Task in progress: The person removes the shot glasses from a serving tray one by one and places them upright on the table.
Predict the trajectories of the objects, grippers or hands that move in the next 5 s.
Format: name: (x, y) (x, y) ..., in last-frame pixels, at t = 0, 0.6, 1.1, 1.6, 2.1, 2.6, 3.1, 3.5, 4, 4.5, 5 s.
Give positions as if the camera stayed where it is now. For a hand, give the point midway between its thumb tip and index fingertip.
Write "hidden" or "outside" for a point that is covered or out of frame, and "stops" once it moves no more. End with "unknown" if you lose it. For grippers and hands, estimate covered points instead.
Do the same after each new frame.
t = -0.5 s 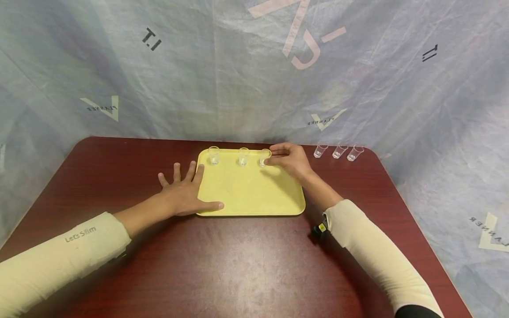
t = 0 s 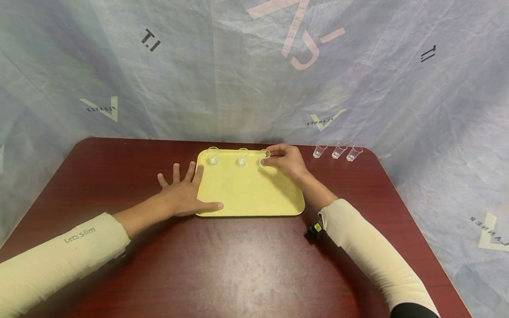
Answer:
clear shot glass: (263, 158) (263, 159) (269, 160) (275, 162) (284, 164) (293, 162) (300, 160) (307, 161) (318, 164) (324, 164) (325, 164)
right hand: (265, 156) (265, 158) (271, 158) (277, 158) (287, 158) (295, 157) (303, 155) (311, 155) (321, 159) (328, 160) (330, 163)

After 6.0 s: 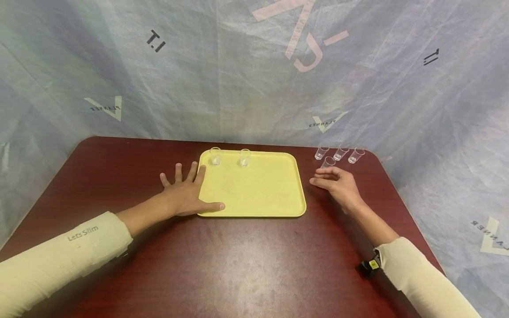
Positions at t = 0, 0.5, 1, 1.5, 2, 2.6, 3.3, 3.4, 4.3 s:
clear shot glass: (244, 158) (244, 158) (244, 158) (244, 158) (244, 158) (244, 158) (255, 162) (258, 163) (289, 167)
right hand: (315, 175) (294, 169) (277, 163) (260, 160) (250, 157) (244, 158) (255, 161) (258, 161) (290, 164)

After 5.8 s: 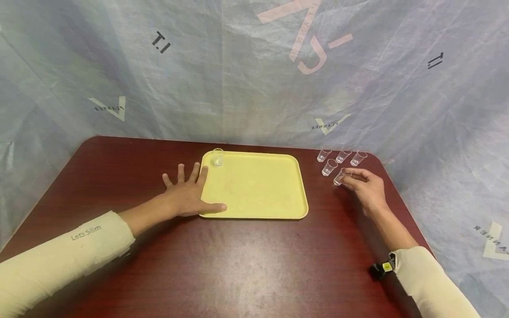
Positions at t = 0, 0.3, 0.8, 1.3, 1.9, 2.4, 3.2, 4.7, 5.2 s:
clear shot glass: (340, 177) (346, 174) (347, 169) stops
right hand: (343, 174) (349, 170) (350, 166) (349, 164) (353, 168) (354, 174) (333, 176) (286, 161) (267, 158)

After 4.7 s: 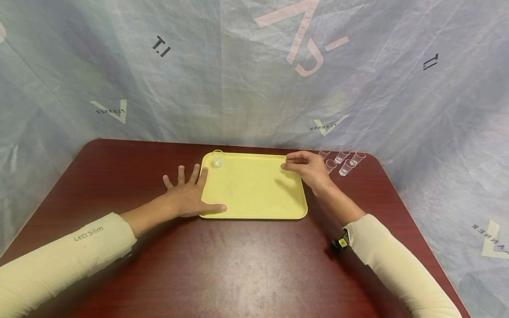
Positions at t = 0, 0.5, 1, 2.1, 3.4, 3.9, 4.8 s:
clear shot glass: (217, 159) (217, 159) (217, 159) (217, 159) (245, 158) (268, 162) (304, 171)
right hand: (285, 161) (267, 159) (240, 157) (216, 156) (242, 155) (266, 159) (304, 166)

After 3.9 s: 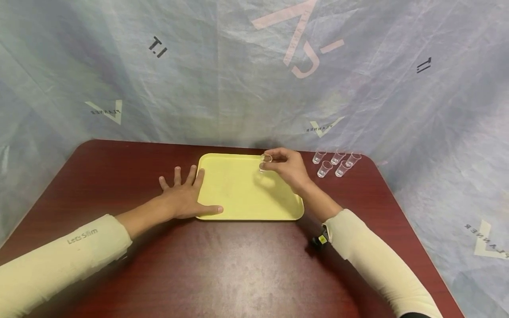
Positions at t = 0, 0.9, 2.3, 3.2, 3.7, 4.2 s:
clear shot glass: (265, 163) (300, 172) (345, 179) (364, 178) (359, 175) (358, 174)
right hand: (263, 160) (300, 167) (348, 173) (367, 172) (362, 169) (360, 170)

